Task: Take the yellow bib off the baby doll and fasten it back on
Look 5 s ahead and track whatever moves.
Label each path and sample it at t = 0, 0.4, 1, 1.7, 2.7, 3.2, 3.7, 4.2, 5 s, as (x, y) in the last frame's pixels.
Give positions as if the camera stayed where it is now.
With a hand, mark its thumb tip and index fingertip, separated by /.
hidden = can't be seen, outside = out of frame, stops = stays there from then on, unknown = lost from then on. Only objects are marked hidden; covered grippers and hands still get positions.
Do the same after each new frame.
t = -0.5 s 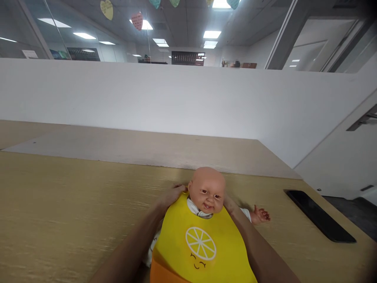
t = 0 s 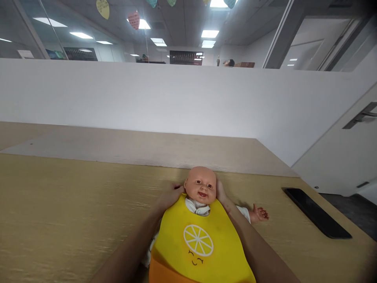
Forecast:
baby doll in white pajamas: hidden (199, 190) (199, 189) (199, 188) (199, 190) (206, 236) hidden hidden hidden
yellow bib with orange pocket: (198, 245) (198, 244) (198, 244) (198, 243) (194, 249) outside outside outside outside
left hand: (188, 188)/(188, 194) (187, 191)/(189, 193) (187, 190)/(189, 193) (184, 191)/(187, 195) (195, 205)/(195, 203) (188, 266)/(191, 241) unknown

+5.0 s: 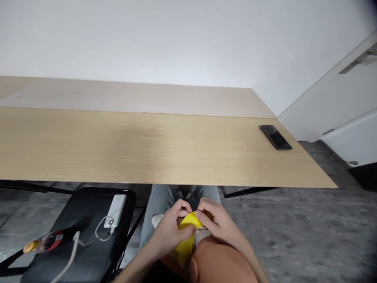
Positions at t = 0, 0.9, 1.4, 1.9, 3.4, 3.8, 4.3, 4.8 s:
baby doll in white pajamas: (219, 263) (219, 259) (219, 259) (218, 257) (207, 245) (193, 227) (205, 199) (206, 112)
yellow bib with orange pocket: (186, 240) (185, 237) (183, 238) (181, 240) (171, 244) (178, 261) (199, 259) (199, 169)
left hand: (193, 230)/(191, 215) (193, 219)/(198, 222) (189, 224)/(199, 221) (191, 222)/(192, 220) (178, 232)/(179, 220) (178, 217)/(174, 209) (176, 191)/(176, 184) (184, 120)/(183, 124)
right hand: (197, 211)/(201, 219) (200, 205)/(203, 215) (201, 204)/(204, 214) (207, 200)/(209, 209) (215, 236)/(214, 220) (212, 235)/(209, 222) (231, 206)/(224, 196) (231, 126)/(232, 132)

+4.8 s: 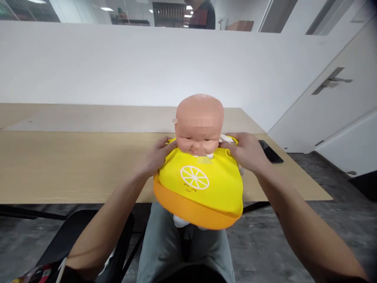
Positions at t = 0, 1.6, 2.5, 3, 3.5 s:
yellow bib with orange pocket: (196, 185) (192, 160) (193, 156) stops
left hand: (181, 141)/(180, 143) (179, 130)/(179, 134) (177, 138)/(177, 134) (178, 143)/(180, 137) (176, 141)/(175, 140)
right hand: (221, 145)/(224, 149) (208, 136)/(210, 136) (212, 141)/(219, 129) (212, 144)/(208, 136) (211, 137)/(209, 134)

